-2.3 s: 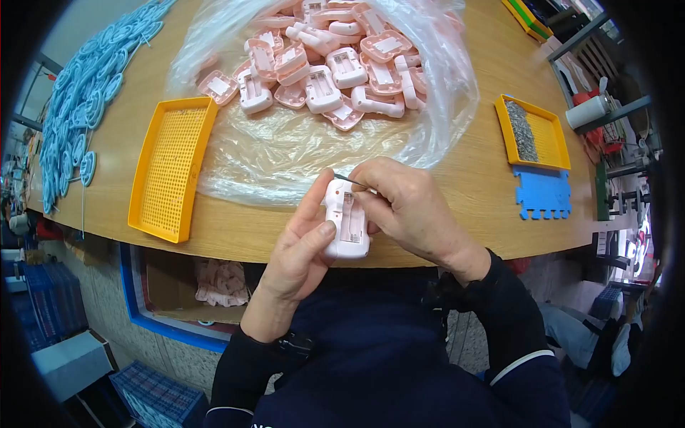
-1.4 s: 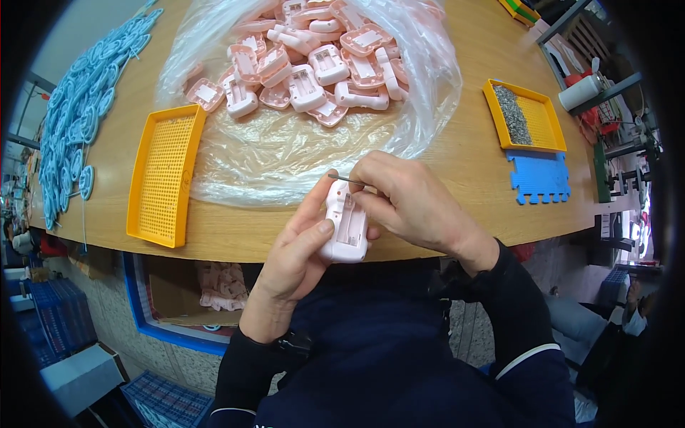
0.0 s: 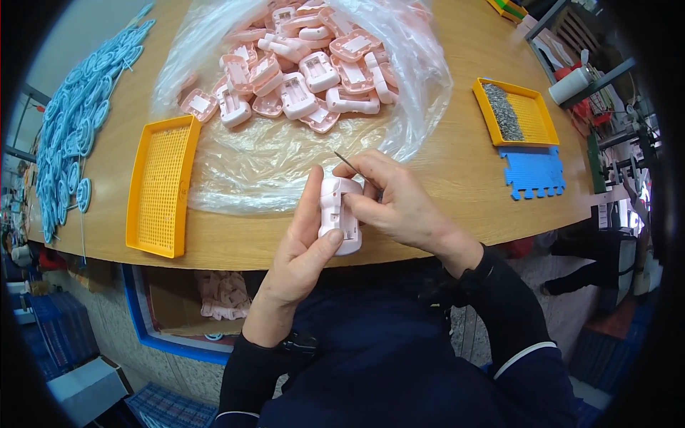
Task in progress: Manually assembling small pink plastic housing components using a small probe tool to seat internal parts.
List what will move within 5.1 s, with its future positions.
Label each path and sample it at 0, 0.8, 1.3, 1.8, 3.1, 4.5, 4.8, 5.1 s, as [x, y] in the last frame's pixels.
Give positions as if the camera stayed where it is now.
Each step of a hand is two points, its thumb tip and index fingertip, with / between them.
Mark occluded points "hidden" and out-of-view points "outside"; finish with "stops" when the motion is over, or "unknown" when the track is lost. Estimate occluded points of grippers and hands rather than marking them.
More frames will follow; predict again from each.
pink plastic housing: [340, 214] [335, 215] [295, 281] hidden hidden hidden hidden hidden
thin metal probe tool: [355, 170] [335, 172] [405, 175] hidden [340, 144] stops
left hand: [340, 230]/[318, 170] [327, 218]/[328, 190] [280, 301]/[287, 267] [206, 301]/[191, 296] [312, 303]/[325, 281] unknown
right hand: [353, 197]/[343, 177] [348, 197]/[346, 169] [395, 191]/[383, 162] [438, 148]/[429, 133] [469, 217]/[508, 187] [458, 199]/[478, 178] stops

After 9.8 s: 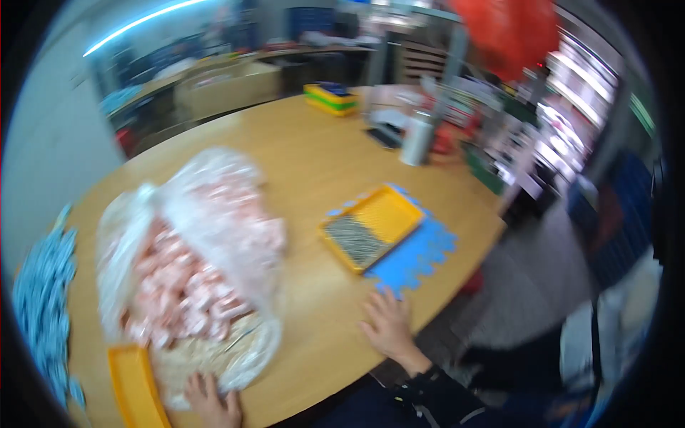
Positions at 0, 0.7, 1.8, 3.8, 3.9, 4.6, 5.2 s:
clear plastic bag of pink housings: [193, 267] [193, 267] [193, 267] [286, 247] [280, 247] [231, 274] [232, 275]
empty yellow perforated tray: [137, 388] [137, 388] [137, 388] [137, 388] [137, 388] [153, 374] [159, 373]
left hand: [235, 388]/[212, 370] [265, 377]/[238, 359] [250, 404]/[227, 390] [210, 226]/[208, 221] [211, 225]/[210, 220] [177, 396]/[143, 385] [132, 394]/[116, 391]
right hand: [367, 324]/[370, 305] [293, 326]/[272, 301] [305, 316]/[286, 299] [361, 169]/[359, 163] [367, 168]/[366, 159] [287, 286]/[273, 259] [301, 362]/[279, 341]

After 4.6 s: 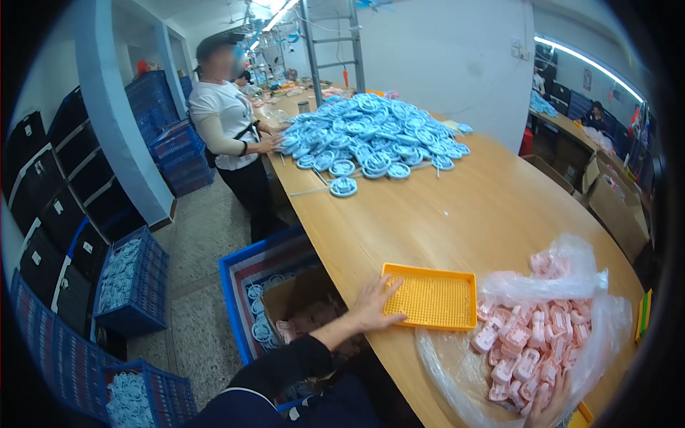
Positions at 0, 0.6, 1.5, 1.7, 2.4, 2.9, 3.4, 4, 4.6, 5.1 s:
clear plastic bag of pink housings: [530, 337] [524, 354] stops
left hand: [403, 317]/[398, 280] [365, 258]/[355, 237] [273, 243]/[256, 222] [266, 239]/[253, 226] [337, 178]/[329, 152] [345, 192]/[336, 172] [412, 290]/[427, 265] [512, 323]/[518, 296] [490, 357]/[498, 338] [458, 346]/[471, 338]
right hand: [544, 389]/[561, 369] [485, 423]/[504, 402] [455, 418]/[469, 402] [452, 419]/[466, 402] [450, 423]/[464, 404] [451, 423]/[465, 404] [487, 423]/[504, 406] outside/[517, 419] [506, 417]/[511, 407] [505, 414]/[508, 409]

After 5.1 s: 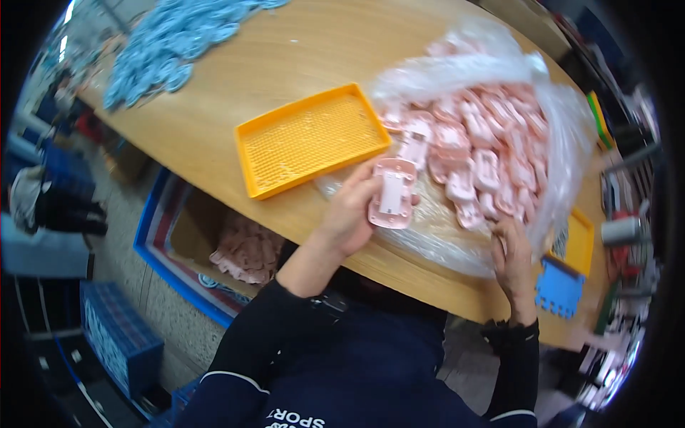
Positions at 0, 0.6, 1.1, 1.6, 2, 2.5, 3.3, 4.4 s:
thin metal probe tool: hidden [462, 210] [485, 214] [489, 220] [485, 222] [478, 218] [466, 211] [447, 206]
pink plastic housing: [392, 194] [434, 207] [450, 221] [455, 227] [450, 230] [437, 230] [377, 200] [388, 211]
left hand: [388, 180]/[401, 162] [418, 196]/[418, 167] [438, 215]/[435, 190] [442, 217]/[440, 202] [437, 217]/[435, 203] [421, 211]/[424, 203] [358, 172]/[390, 172] [372, 181]/[405, 186]
right hand: [497, 242]/[497, 235] [433, 233]/[437, 209] [461, 234]/[462, 213] [466, 240]/[467, 217] [462, 242]/[463, 221] [451, 241]/[452, 216] [464, 223]/[467, 206] [455, 211]/[454, 205]

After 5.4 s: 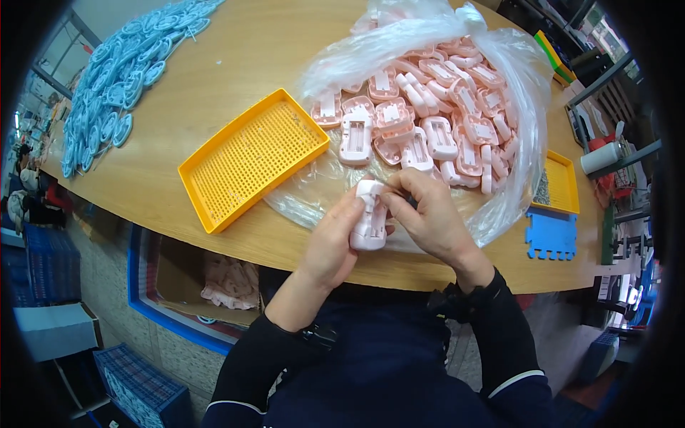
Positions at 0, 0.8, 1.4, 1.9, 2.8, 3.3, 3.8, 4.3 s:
thin metal probe tool: [392, 190] [423, 170] [404, 178] [385, 185] [367, 202] [374, 218] [348, 252] [409, 205]
pink plastic housing: [369, 215] [384, 179] [386, 189] [372, 224] [369, 231] [366, 240] [348, 261] [340, 253]
left hand: [359, 194]/[380, 180] [395, 195]/[393, 196] [398, 211]/[401, 210] [357, 216]/[364, 178] [351, 221]/[357, 184] [357, 240]/[357, 196] [337, 258]/[346, 240] [327, 249]/[342, 229]
right hand: [387, 197]/[390, 196] [405, 193]/[409, 188] [407, 205]/[408, 210] [398, 201]/[396, 192] [382, 211]/[387, 202] [384, 224]/[377, 201] [363, 255]/[360, 229] [409, 214]/[407, 200]

